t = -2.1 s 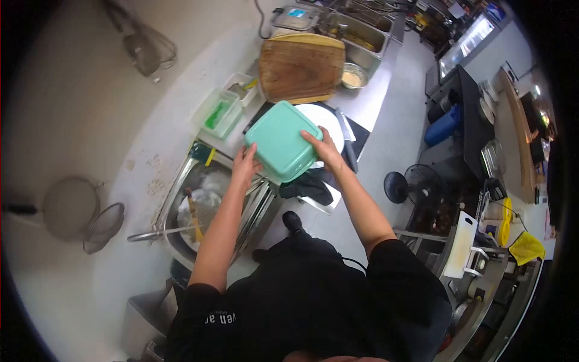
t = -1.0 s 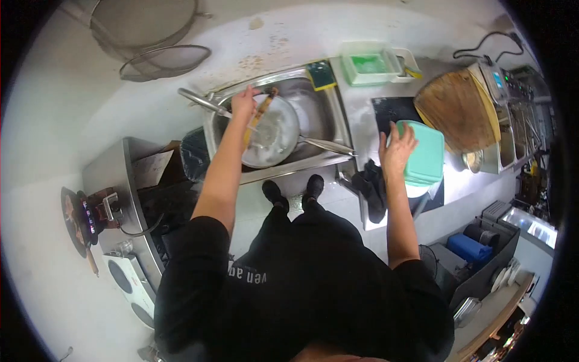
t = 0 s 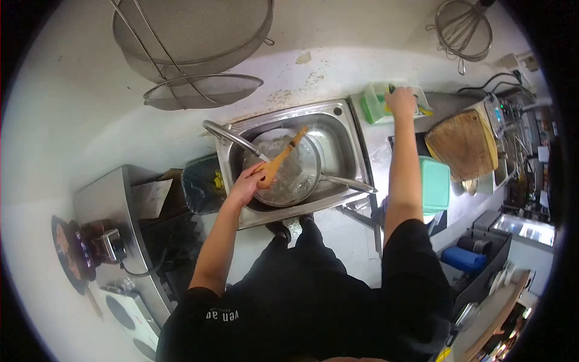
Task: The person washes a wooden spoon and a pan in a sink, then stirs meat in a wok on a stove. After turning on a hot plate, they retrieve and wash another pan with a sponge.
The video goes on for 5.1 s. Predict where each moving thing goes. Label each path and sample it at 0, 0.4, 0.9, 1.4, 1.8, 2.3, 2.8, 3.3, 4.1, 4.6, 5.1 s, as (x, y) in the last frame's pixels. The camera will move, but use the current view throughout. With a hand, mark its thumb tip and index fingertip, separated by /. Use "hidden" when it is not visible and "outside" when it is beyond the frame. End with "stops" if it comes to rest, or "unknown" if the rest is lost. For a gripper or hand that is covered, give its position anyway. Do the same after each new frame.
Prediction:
wooden spoon: (281, 157) (298, 155) (287, 160) (282, 154) (305, 167) (287, 172) hidden hidden (294, 157) (291, 155) (315, 148)
yellow and green sponge: (391, 98) (336, 127) (294, 154) (306, 162) (298, 145) (303, 144) hidden hidden (289, 145) (301, 135) (287, 129)
left hand: (266, 174)/(269, 160) (283, 165)/(284, 161) (266, 159)/(266, 158) (269, 142)/(279, 141) (311, 152)/(311, 160) (296, 166)/(291, 168) (301, 180)/(303, 175) (298, 178)/(296, 176) (295, 169)/(297, 164) (289, 158)/(287, 160) (280, 115)/(288, 108)
right hand: (388, 91)/(396, 91) (344, 126)/(343, 115) (295, 147)/(298, 148) (304, 160)/(315, 157) (311, 129)/(304, 142) (319, 139)/(302, 142) (288, 171)/(290, 167) (305, 165)/(310, 163) (297, 146)/(303, 128) (303, 119)/(296, 122) (293, 129)/(295, 111)

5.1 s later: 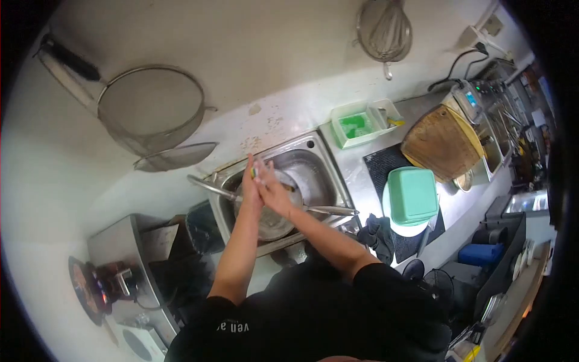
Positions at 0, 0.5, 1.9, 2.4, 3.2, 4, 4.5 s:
wooden spoon: (282, 185) (279, 204) (281, 195) (281, 184) (280, 192) (272, 191) (276, 199)
yellow and green sponge: (256, 172) (236, 181) (289, 181) (269, 181) (241, 180) (264, 173) hidden
left hand: (248, 161)/(256, 153) (243, 187)/(252, 179) (250, 191)/(258, 187) (244, 185)/(252, 178) (238, 184)/(244, 174) (229, 185)/(242, 178) (227, 190)/(235, 179)
right hand: (256, 173)/(258, 156) (238, 182)/(241, 173) (288, 184)/(293, 178) (247, 194)/(245, 187) (240, 182)/(239, 171) (264, 169)/(264, 163) (237, 195)/(231, 182)

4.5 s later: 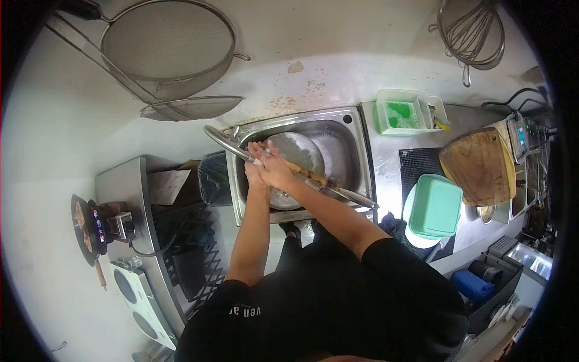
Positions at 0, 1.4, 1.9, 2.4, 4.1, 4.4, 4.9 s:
wooden spoon: (298, 169) (306, 167) (305, 161) (311, 162) (446, 239) stops
yellow and green sponge: hidden (262, 166) (341, 115) (344, 113) (352, 121) stops
left hand: (246, 149)/(257, 139) (258, 157)/(262, 156) (263, 156)/(265, 154) (268, 161)/(272, 156) (256, 134)/(255, 129) (244, 127)/(239, 119) (286, 180)/(293, 189)
right hand: (256, 156)/(252, 140) (264, 159)/(261, 150) (330, 125)/(326, 110) (330, 111)/(342, 109) (346, 189)/(351, 180) (330, 192)/(339, 186) (329, 188)/(337, 175)

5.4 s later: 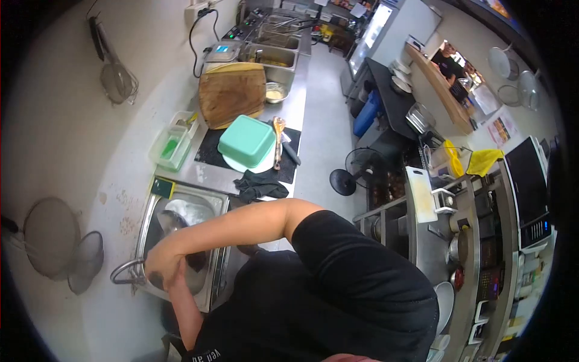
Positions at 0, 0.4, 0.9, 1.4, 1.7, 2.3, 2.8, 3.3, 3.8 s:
yellow and green sponge: (162, 188) (162, 188) (158, 186) (171, 147) (170, 222) (175, 220) (169, 255) (163, 241) (177, 215)
stainless steel pan: (181, 235) (163, 239) (168, 239) (173, 247) (173, 244) (171, 244) (171, 240) stops
left hand: (165, 246)/(170, 243) (174, 271)/(176, 272) (191, 277)/(191, 282) (187, 284)/(184, 289) (182, 279)/(180, 285) (185, 272)/(182, 277) (185, 271)/(181, 277) (189, 273)/(184, 279) (187, 268)/(182, 275)
right hand: (169, 285)/(161, 276) (186, 184)/(186, 178) (163, 187)/(154, 187) (165, 143)/(166, 141) (168, 215)/(162, 214) (178, 217)/(177, 215) (160, 249)/(160, 249) (158, 242)/(158, 240) (177, 223)/(176, 221)

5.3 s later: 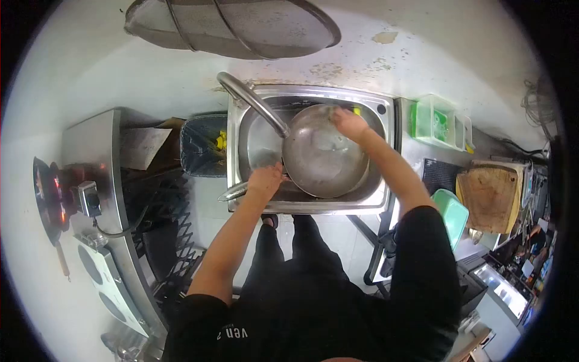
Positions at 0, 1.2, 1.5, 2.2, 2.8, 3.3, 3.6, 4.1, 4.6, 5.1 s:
yellow and green sponge: (349, 112) (309, 160) (304, 142) (308, 126) (302, 122) (287, 144) (320, 114) (338, 118) (320, 114) (303, 174)
left hand: (284, 175)/(276, 164) (284, 174)/(275, 164) (277, 168)/(273, 163) (277, 168)/(275, 165) (276, 167)/(274, 165) (274, 168)/(272, 165) (281, 170)/(274, 164) (280, 169)/(278, 165) stops
right hand: (339, 124)/(335, 117) (302, 168)/(303, 159) (304, 156)/(306, 155) (300, 133)/(302, 130) (294, 131)/(292, 133) (283, 146)/(288, 143) (319, 114)/(323, 112) (338, 119)/(339, 119) (316, 117)/(319, 115) (305, 178)/(307, 177)

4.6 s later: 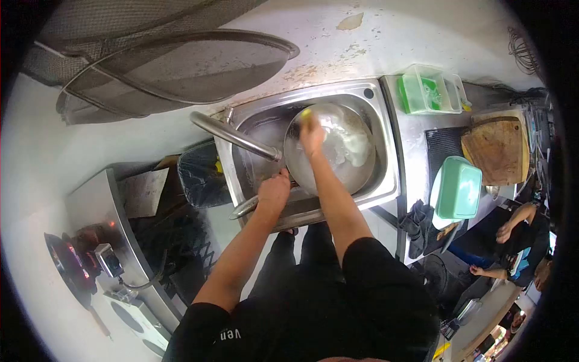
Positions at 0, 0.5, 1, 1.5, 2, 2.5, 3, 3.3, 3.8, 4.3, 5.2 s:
yellow and green sponge: (308, 115) (307, 180) (366, 143) (313, 171) (312, 184) (312, 184) (312, 184) (316, 166) (336, 136) (414, 92) (288, 158)
left hand: (285, 180)/(279, 174) (282, 179)/(279, 173) (284, 179)/(278, 171) (275, 164)/(264, 147) (234, 129)/(213, 111) (238, 132)/(235, 112) (268, 133)/(271, 127) (246, 105)/(247, 102) (267, 148)/(257, 142) (285, 184)/(270, 181) (287, 183)/(271, 181)
right hand: (304, 120)/(307, 117) (310, 185)/(312, 183) (352, 143)/(351, 138) (309, 171)/(311, 169) (262, 125)/(261, 115) (285, 130)/(277, 137) (278, 153)/(277, 145) (322, 181)/(315, 164) (334, 140)/(334, 128) (412, 91)/(418, 80) (296, 157)/(297, 151)

